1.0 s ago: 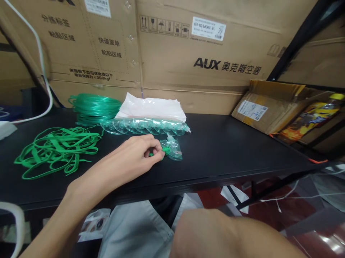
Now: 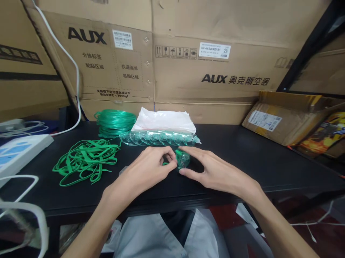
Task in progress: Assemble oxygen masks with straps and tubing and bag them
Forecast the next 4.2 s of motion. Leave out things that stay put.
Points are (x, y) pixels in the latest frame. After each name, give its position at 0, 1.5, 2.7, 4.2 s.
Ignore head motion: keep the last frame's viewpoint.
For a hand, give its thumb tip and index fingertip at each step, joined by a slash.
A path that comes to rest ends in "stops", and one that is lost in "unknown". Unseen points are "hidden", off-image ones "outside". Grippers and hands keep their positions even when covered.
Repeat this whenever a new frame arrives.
clear green oxygen mask: (183, 160) (196, 152) (200, 154) (227, 144)
green elastic strap: (175, 156) (181, 160) (189, 161) (176, 167)
left hand: (176, 160)/(175, 164) (177, 153)/(181, 152) (196, 167)/(198, 161) (187, 166)/(186, 170)
right hand: (182, 172)/(179, 148) (202, 153)/(195, 141) (202, 152)/(196, 148) (231, 143)/(221, 142)

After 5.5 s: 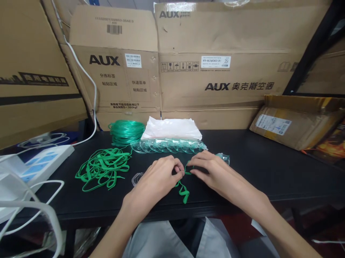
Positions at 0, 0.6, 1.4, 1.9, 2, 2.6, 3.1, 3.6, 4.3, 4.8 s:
clear green oxygen mask: (223, 159) (223, 159) (223, 159) (223, 159) (223, 159) (223, 159) (223, 159) (223, 159) (214, 165) (200, 160)
green elastic strap: (183, 186) (192, 162) (199, 177) (211, 175) (208, 183) (208, 154) (113, 153) hidden hidden hidden
left hand: (181, 172)/(183, 175) (186, 168)/(187, 165) (213, 173)/(215, 172) (235, 202)/(221, 190) (239, 200)/(229, 200) (187, 159)/(181, 183) (105, 136)/(106, 147) (91, 141)/(94, 140) (195, 175)/(195, 169) (195, 166)/(194, 159)
right hand: (193, 170)/(187, 171) (210, 156)/(211, 159) (213, 167)/(208, 172) (215, 167)/(200, 169) (212, 169)/(197, 171) (233, 138)/(225, 136) (113, 167)/(126, 169) (131, 152)/(132, 161) (215, 166)/(208, 158) (202, 158)/(199, 162)

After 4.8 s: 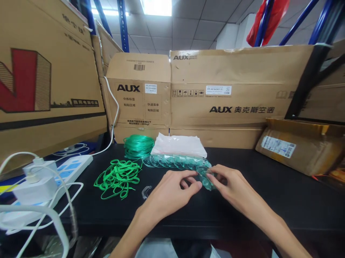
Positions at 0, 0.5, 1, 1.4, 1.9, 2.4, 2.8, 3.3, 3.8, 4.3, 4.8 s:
clear green oxygen mask: (205, 178) (200, 176) (206, 171) (204, 171) (202, 179) (201, 180) (202, 179) (202, 179) (208, 181) (208, 185) (205, 180)
metal nose clip: hidden hidden (196, 171) (196, 169) (197, 176) (199, 174) (200, 170) (199, 170) (202, 172) (199, 179) (195, 178)
left hand: (201, 182)/(200, 176) (200, 179)/(203, 168) (195, 165)/(197, 179) (196, 166)/(201, 170) (198, 173)/(204, 174) (199, 170)/(195, 167) (201, 175)/(199, 176) (201, 174)/(200, 177) (204, 177)/(202, 177) (201, 186)/(205, 173) (199, 185)/(201, 173)
right hand: (208, 176)/(205, 179) (203, 170)/(196, 165) (202, 173)/(204, 166) (202, 172)/(199, 163) (203, 175)/(196, 166) (201, 172)/(196, 162) (201, 170)/(198, 162) (201, 174)/(196, 165) (203, 172)/(197, 165) (201, 174)/(195, 173) (203, 187)/(201, 177)

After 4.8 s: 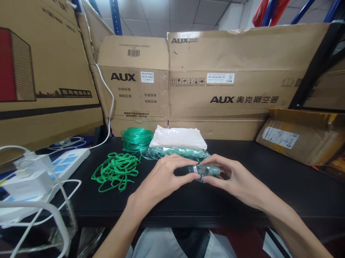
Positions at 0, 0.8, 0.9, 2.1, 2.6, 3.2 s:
clear green oxygen mask: (205, 172) (202, 177) (201, 179) (210, 156) (205, 155) (204, 158)
left hand: (198, 177)/(200, 165) (171, 171)/(170, 170) (161, 185)/(160, 182) (199, 154)/(200, 150) (197, 154)/(199, 150) (184, 150)/(188, 144)
right hand: (203, 179)/(200, 169) (202, 181)/(199, 174) (201, 183)/(198, 175) (214, 154)/(208, 152) (209, 154)/(200, 151) (205, 154)/(199, 152)

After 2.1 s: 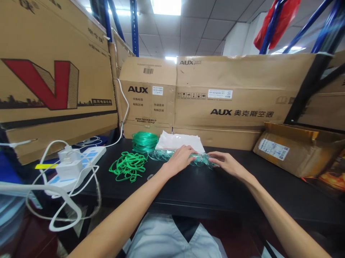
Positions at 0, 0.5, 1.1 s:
left hand: (197, 158)/(198, 154) (195, 158)/(198, 154) (185, 153)/(188, 148)
right hand: (209, 159)/(205, 157) (205, 159)/(198, 155) (202, 158)/(198, 157)

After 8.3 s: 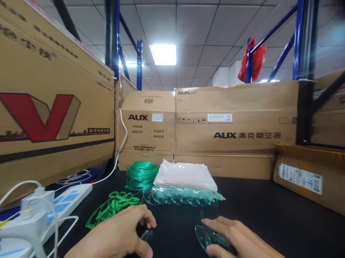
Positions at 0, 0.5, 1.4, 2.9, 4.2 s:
clear green oxygen mask: (213, 238) (211, 234) (202, 231) (219, 225) (204, 220)
metal nose clip: hidden hidden hidden (200, 213) (190, 209)
left hand: outside/(153, 227) outside/(157, 229) (171, 240)/(174, 219) (205, 219)/(210, 201) (194, 201)/(186, 213)

